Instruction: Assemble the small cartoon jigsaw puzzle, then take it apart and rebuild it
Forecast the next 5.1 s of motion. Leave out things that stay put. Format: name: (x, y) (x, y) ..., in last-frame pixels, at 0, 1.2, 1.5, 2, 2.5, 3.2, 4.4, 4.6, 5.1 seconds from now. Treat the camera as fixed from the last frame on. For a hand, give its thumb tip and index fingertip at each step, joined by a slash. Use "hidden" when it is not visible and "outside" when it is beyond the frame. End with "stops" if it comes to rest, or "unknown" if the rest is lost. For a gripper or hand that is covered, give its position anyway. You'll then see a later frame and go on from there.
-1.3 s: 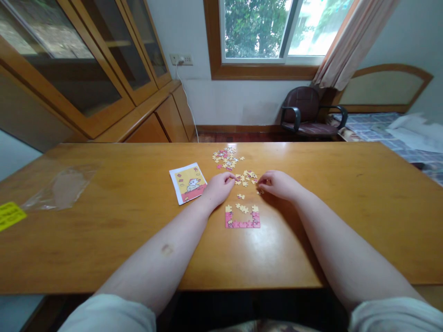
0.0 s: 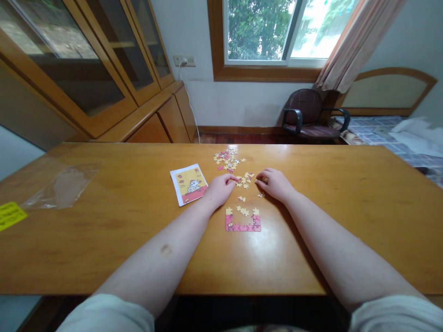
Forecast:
right hand: (257, 181)/(257, 181) (261, 178)/(259, 178) (263, 176)/(259, 176) (264, 172)/(260, 175) (263, 174)/(258, 173) (262, 177)/(255, 177) (260, 179)/(254, 179) (259, 178)/(258, 179) (263, 178)/(256, 179)

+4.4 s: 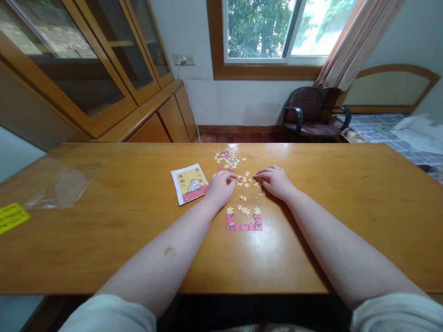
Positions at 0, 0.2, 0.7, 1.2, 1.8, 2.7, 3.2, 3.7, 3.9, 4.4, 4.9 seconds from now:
left hand: (232, 181)/(237, 179) (232, 181)/(237, 179) (232, 181)/(237, 179) (232, 181)/(237, 179) (232, 181)/(237, 179) (229, 183)/(233, 180) (231, 184)/(235, 181) (239, 189)/(245, 180) (248, 199)/(256, 189) (239, 188)/(248, 184) (229, 182)/(236, 180)
right hand: (261, 178)/(254, 178) (260, 177)/(259, 179) (264, 177)/(257, 178) (266, 176)/(258, 180) (264, 180)/(257, 182) (261, 178)/(256, 177) (249, 189)/(243, 179) (266, 170)/(262, 175) (268, 168)/(264, 173) (257, 182)/(252, 186) (265, 173)/(260, 173)

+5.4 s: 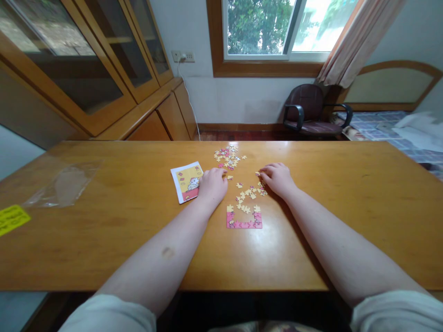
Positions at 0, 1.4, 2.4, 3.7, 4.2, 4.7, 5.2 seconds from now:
yellow patterned puzzle piece: (263, 192) (263, 192) (263, 192) (264, 194) (261, 184) (257, 178) (257, 178)
right hand: (260, 173)/(260, 173) (260, 175)/(258, 179) (267, 169)/(265, 177) (268, 198)/(267, 196) (266, 182)/(264, 184) (260, 178)/(259, 179) (260, 177)/(259, 177)

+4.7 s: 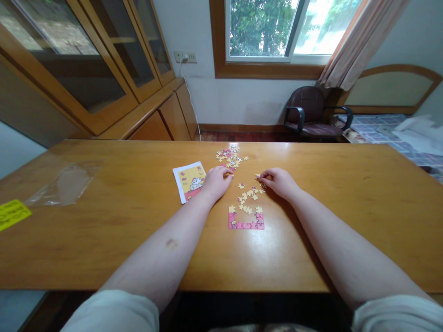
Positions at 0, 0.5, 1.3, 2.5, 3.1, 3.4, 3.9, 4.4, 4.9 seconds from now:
right hand: (261, 179)/(261, 180) (262, 178)/(261, 178) (261, 180)/(259, 181) (263, 176)/(260, 179) (262, 174)/(261, 180) (261, 176)/(260, 180) (260, 176)/(259, 177) (260, 178)/(259, 179) (262, 191)/(256, 194)

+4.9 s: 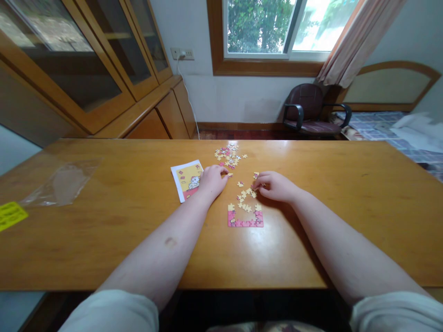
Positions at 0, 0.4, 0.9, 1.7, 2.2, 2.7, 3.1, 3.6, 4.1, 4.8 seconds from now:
yellow patterned puzzle piece: (253, 195) (253, 195) (253, 193) (252, 193) (255, 194) (255, 191) (257, 183) stops
left hand: (228, 175)/(228, 174) (228, 175)/(228, 174) (228, 174)/(229, 172) (245, 192)/(251, 188) stops
right hand: (261, 189)/(255, 192) (255, 197)/(254, 195) (264, 183)/(259, 187) (253, 195)/(254, 193) (256, 198)/(258, 196) (257, 193)/(258, 192) (261, 183)/(260, 183) (257, 181)/(257, 180) stops

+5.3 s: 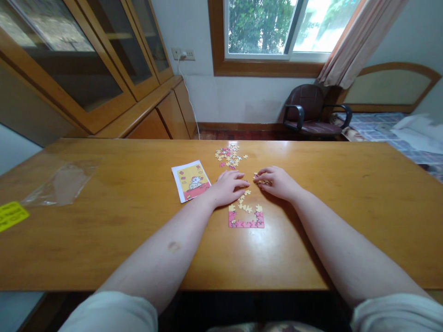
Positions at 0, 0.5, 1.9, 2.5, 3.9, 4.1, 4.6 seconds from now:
left hand: (245, 191)/(250, 186) (245, 191)/(249, 186) (245, 191)/(249, 186) (244, 189)/(249, 185) (231, 176)/(229, 175) stops
right hand: (259, 184)/(254, 182) (258, 183)/(257, 182) (262, 180)/(258, 182) (263, 179)/(259, 181) (261, 178)/(260, 176) (267, 175)/(266, 175) (272, 185)/(265, 187)

